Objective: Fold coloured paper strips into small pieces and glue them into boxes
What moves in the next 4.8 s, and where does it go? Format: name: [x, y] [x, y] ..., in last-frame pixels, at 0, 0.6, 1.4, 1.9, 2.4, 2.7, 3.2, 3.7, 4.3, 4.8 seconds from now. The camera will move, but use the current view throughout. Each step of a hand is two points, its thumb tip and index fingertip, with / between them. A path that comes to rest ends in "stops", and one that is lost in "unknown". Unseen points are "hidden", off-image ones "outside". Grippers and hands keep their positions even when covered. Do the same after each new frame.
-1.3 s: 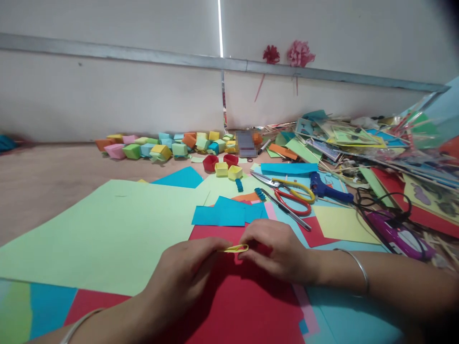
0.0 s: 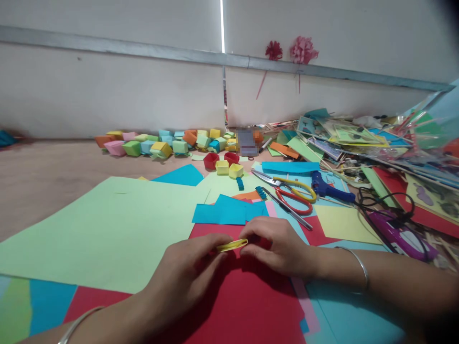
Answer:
yellow paper strip: [234, 246] [236, 246] [233, 264] [239, 266] [237, 259] [237, 268] [236, 268] [236, 271] [220, 245] [220, 236]
left hand: [228, 252]/[235, 250] [221, 252]/[230, 256] [229, 267]/[233, 271] [231, 272]/[225, 291] [233, 266]/[231, 287] [241, 265]/[229, 291] [241, 257]/[229, 283] [244, 257]/[228, 288] [228, 231]/[224, 259] [226, 225]/[221, 244]
right hand: [239, 248]/[240, 246] [240, 246]/[241, 248] [242, 261]/[244, 269] [238, 271]/[240, 276] [236, 271]/[243, 267] [239, 264]/[244, 266] [238, 260]/[237, 259] [236, 258]/[237, 260] [274, 203]/[271, 207] [283, 194]/[280, 198]

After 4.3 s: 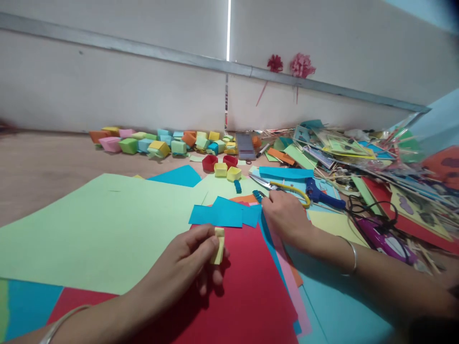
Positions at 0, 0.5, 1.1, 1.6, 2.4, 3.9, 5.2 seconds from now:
yellow paper strip: [219, 246] [218, 236] [217, 236] [216, 235] [220, 239] [217, 239] [225, 244]
black and silver pen: hidden hidden [243, 219] [246, 233] [235, 234] [234, 239] [231, 240]
left hand: [227, 232]/[222, 260] [225, 226]/[218, 245] [223, 227]/[220, 245] [223, 226]/[218, 243] [224, 234]/[225, 241] [226, 240]/[227, 247] [231, 252]/[226, 259]
right hand: [271, 206]/[267, 211] [279, 198]/[276, 202] [241, 205]/[237, 214] [232, 230]/[230, 235] [232, 230]/[217, 230] [228, 235]/[220, 240] [230, 232]/[233, 245]

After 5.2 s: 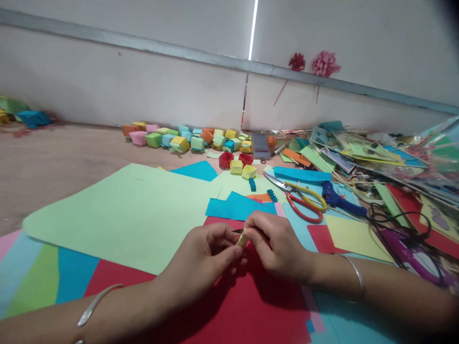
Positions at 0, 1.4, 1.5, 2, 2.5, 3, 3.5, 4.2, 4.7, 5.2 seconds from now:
yellow paper strip: [242, 239] [242, 226] [242, 227] [239, 233] [239, 231] [242, 239] [241, 236] [241, 234] [241, 234] [238, 230]
black and silver pen: [251, 235] [255, 230] [255, 231] [257, 232] [258, 234] [259, 235] [260, 237] [258, 231] [260, 231] [263, 232]
left hand: [249, 247]/[242, 254] [239, 231]/[238, 237] [240, 231]/[239, 236] [246, 239]/[241, 244] [241, 234]/[238, 248] [244, 256]/[245, 259] [243, 242]/[241, 255] [242, 241]/[245, 248] [242, 239]/[242, 251] [243, 236]/[239, 249]
right hand: [248, 227]/[250, 240] [249, 227]/[239, 230] [248, 228]/[237, 230] [249, 227]/[233, 230] [240, 232]/[238, 236] [247, 231]/[249, 240] [242, 234]/[244, 240] [240, 238]/[244, 236] [240, 239]/[242, 228] [251, 227]/[243, 230]

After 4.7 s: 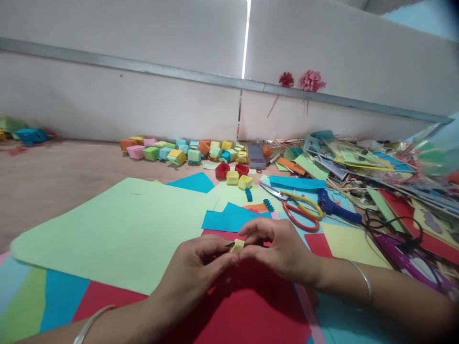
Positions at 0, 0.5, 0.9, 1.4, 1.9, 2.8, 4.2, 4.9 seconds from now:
left hand: [238, 252]/[239, 264] [239, 249]/[236, 263] [239, 250]/[235, 265] [241, 251]/[236, 271] [239, 251]/[240, 261] [240, 250]/[234, 272] [244, 257]/[244, 256] [235, 247]/[238, 251]
right hand: [236, 252]/[238, 241] [247, 240]/[240, 243] [243, 242]/[244, 250] [242, 244]/[234, 245] [241, 245]/[234, 247] [245, 246]/[236, 253] [244, 241]/[244, 252] [240, 243]/[232, 249]

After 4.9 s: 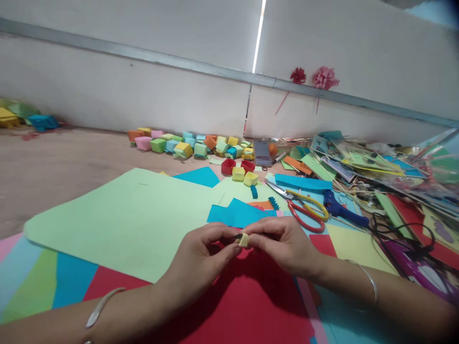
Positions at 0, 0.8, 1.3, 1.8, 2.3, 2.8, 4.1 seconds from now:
yellow paper strip: [244, 241] [244, 248] [240, 240] [236, 241] [241, 243] [239, 243] [251, 252]
black and silver pen: [262, 238] [260, 242] [263, 242] [262, 242] [265, 243] [261, 242] [312, 238]
left hand: [242, 242]/[244, 247] [238, 242]/[243, 248] [249, 254]/[244, 242] [244, 244]/[242, 244] [246, 251]/[250, 256] [245, 253]/[241, 270] [255, 263]/[242, 271]
right hand: [247, 239]/[239, 244] [243, 247]/[242, 247] [250, 237]/[239, 244] [243, 241]/[239, 245] [248, 240]/[245, 249] [244, 241]/[244, 250] [257, 250]/[247, 252]

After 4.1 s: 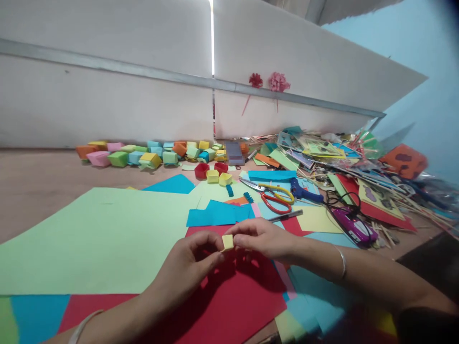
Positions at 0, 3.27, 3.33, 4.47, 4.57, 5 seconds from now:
black and silver pen: [277, 219] [289, 220] stops
blue hot glue gun: [301, 192] hidden [269, 132] [241, 214] [242, 215] [245, 226]
left hand: [231, 249]/[221, 259] [228, 238]/[230, 248] [228, 237]/[230, 247] [232, 248]/[229, 250] [232, 250]/[228, 248] [226, 252]/[221, 263]

